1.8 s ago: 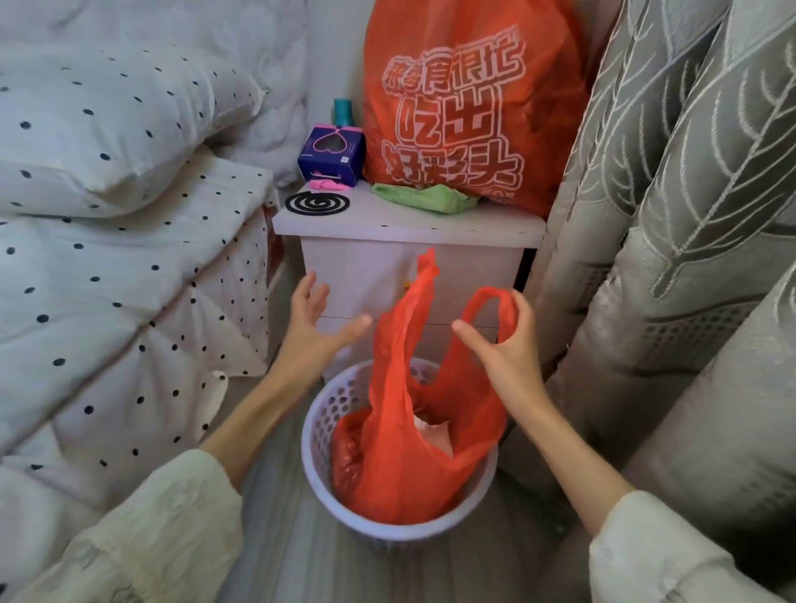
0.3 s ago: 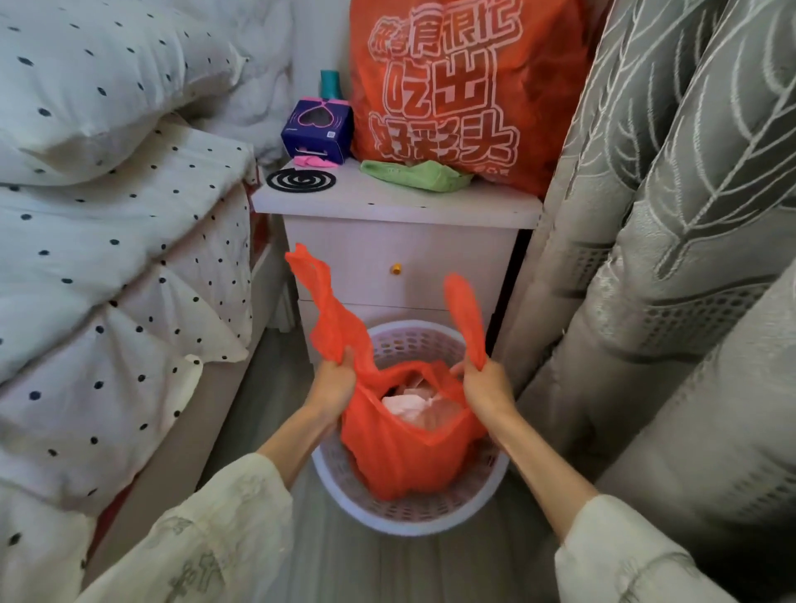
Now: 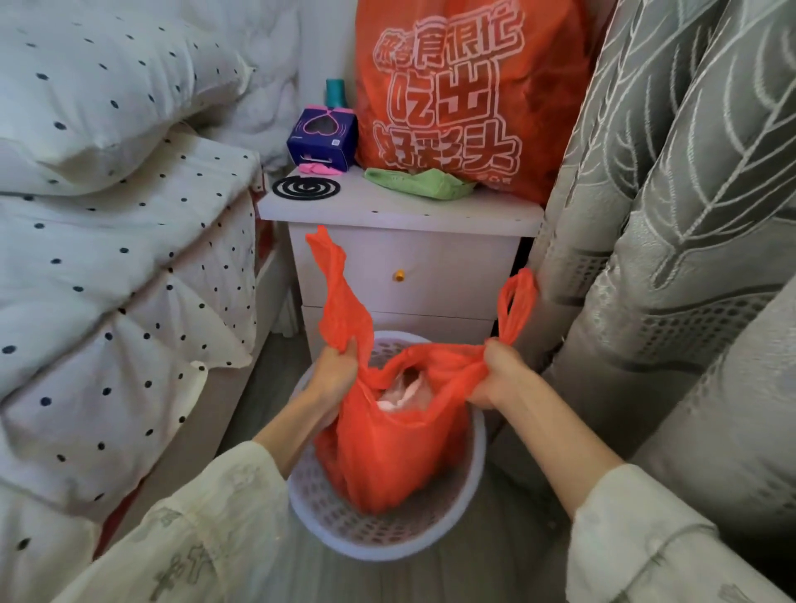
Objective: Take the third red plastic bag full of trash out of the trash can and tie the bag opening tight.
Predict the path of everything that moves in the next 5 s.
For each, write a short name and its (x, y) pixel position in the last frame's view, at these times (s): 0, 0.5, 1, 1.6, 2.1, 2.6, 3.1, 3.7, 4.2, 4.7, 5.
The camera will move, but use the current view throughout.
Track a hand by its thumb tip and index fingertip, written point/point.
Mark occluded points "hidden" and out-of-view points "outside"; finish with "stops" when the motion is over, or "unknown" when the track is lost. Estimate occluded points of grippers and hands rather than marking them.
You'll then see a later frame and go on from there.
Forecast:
red plastic trash bag: (396, 435) (378, 473) (377, 485) (374, 479) (362, 477) (379, 471) (409, 465) (398, 419) (350, 473) outside outside
white perforated trash can: (386, 450) (380, 488) (370, 474) (369, 469) (375, 468) (397, 462) (422, 462) (404, 455) (381, 466) stops
left hand: (351, 333)/(358, 330) (359, 338)/(370, 354) (365, 375)/(375, 352) (365, 407)/(350, 376) (299, 456)/(277, 403) (322, 456)/(293, 403) (351, 453)/(319, 403) (318, 426)/(315, 401) (306, 313)/(329, 288) (227, 395)/(262, 362) (261, 400)/(292, 380)
right hand: (484, 346)/(443, 356) (468, 344)/(448, 359) (437, 333)/(426, 352) (445, 345)/(422, 356) (407, 354)/(393, 364) (430, 334)/(419, 362) (479, 325)/(465, 353) (461, 255)/(447, 295) (412, 147)/(384, 206) (325, 309)/(275, 396) (364, 387)/(333, 459)

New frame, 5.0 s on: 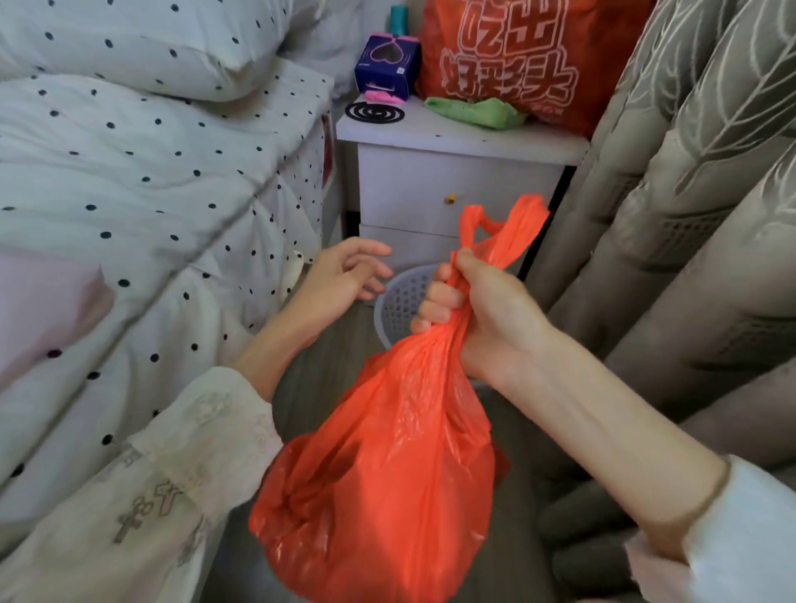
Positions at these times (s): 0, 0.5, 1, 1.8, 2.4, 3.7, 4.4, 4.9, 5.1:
red plastic trash bag: (388, 479) (426, 430) (420, 431) (403, 445) (395, 451) (391, 445) (394, 448) (423, 463) (425, 459)
left hand: (368, 263)/(391, 251) (431, 402)/(418, 369) (398, 385)/(398, 391) (362, 355)/(365, 369) (384, 374)/(386, 391) (391, 358)/(418, 379) (352, 354)/(353, 359) (342, 377)/(347, 371) (342, 367)/(350, 369)
right hand: (457, 243)/(446, 272) (463, 298)/(449, 317) (427, 338)/(420, 336) (442, 360)/(439, 366) (400, 399)/(409, 399) (425, 378)/(428, 371) (473, 357)/(464, 375) (536, 387)/(525, 406) (527, 389)/(516, 410)

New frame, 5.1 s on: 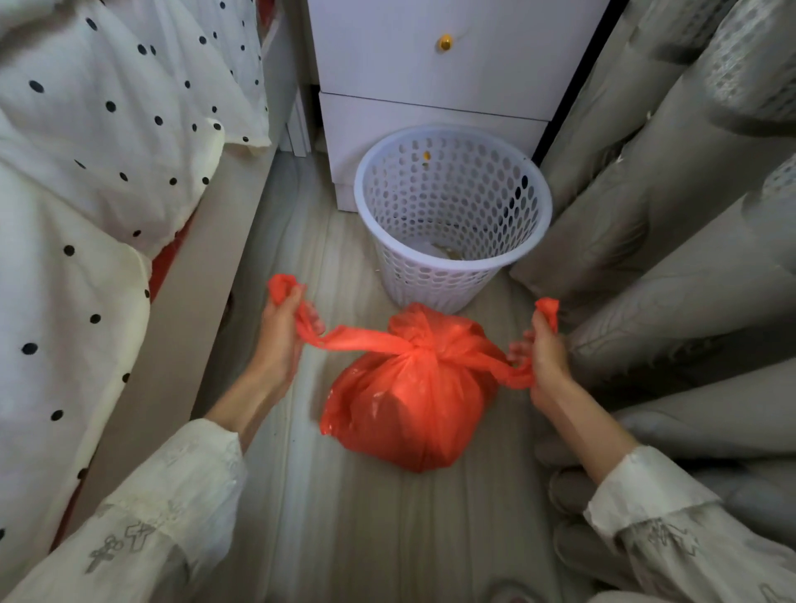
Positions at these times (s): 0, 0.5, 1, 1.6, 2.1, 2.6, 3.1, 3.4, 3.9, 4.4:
red plastic trash bag: (410, 394) (414, 384) (361, 388) (368, 423) (368, 430) (376, 418) (388, 385) (391, 395) (385, 420) (382, 412)
left hand: (301, 288)/(311, 291) (384, 311)/(405, 315) (303, 288)/(318, 307) (345, 290)/(348, 313) (341, 259)/(349, 281) (375, 338)/(364, 355) (349, 357)/(330, 374) (369, 352)/(377, 346) (402, 364)/(398, 363) (387, 364)/(390, 361)
right hand: (537, 308)/(522, 333) (472, 312)/(468, 316) (433, 319)/(440, 328) (410, 325)/(405, 336) (337, 383)/(346, 385) (391, 321)/(389, 372) (395, 327)/(384, 334) (398, 333)/(401, 351) (406, 340)/(399, 345) (402, 374)/(400, 364)

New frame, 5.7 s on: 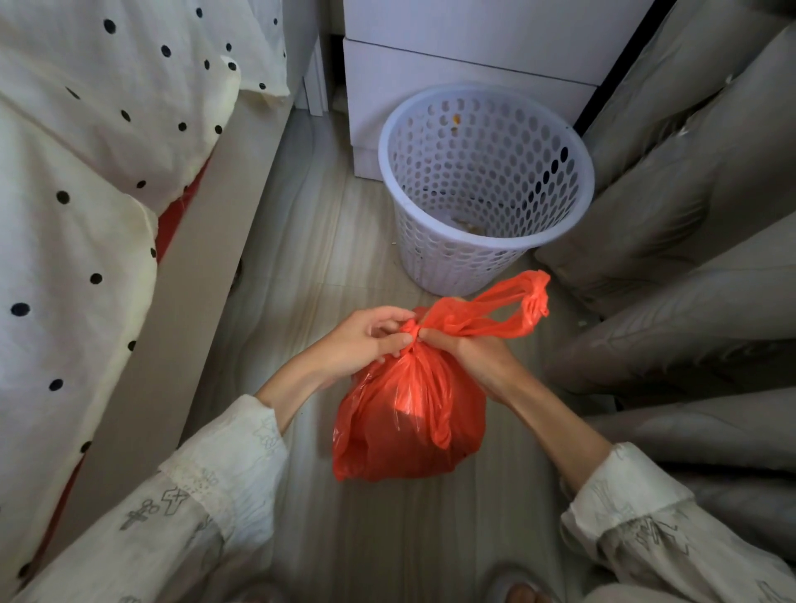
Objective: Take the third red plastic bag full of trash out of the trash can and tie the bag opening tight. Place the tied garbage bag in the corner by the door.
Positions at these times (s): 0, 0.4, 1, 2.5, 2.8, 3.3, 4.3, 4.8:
red plastic trash bag: (410, 404) (415, 400) (408, 376) hidden hidden hidden hidden hidden
left hand: (411, 338)/(421, 317) (399, 332)/(398, 339) (367, 366)/(361, 379) unknown
right hand: (421, 328)/(423, 319) (435, 322)/(439, 313) (430, 320)/(448, 311) unknown

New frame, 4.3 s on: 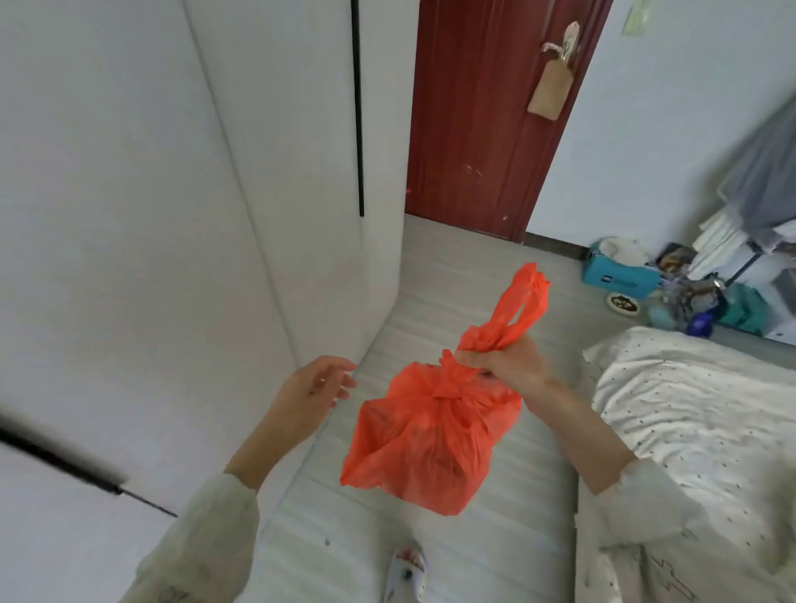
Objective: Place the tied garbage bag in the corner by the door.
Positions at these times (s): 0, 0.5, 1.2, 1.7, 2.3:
red plastic trash bag: (433, 433) (506, 240) (499, 147) (447, 144) (377, 186)
left hand: (337, 373)/(355, 371) (442, 207)/(454, 204) (462, 138)/(468, 136) (423, 139)/(427, 134) (366, 185)/(366, 183)
right hand: (452, 357)/(461, 349) (514, 211)/(519, 203) (495, 133)/(494, 134) (437, 135)/(437, 137) (373, 185)/(372, 181)

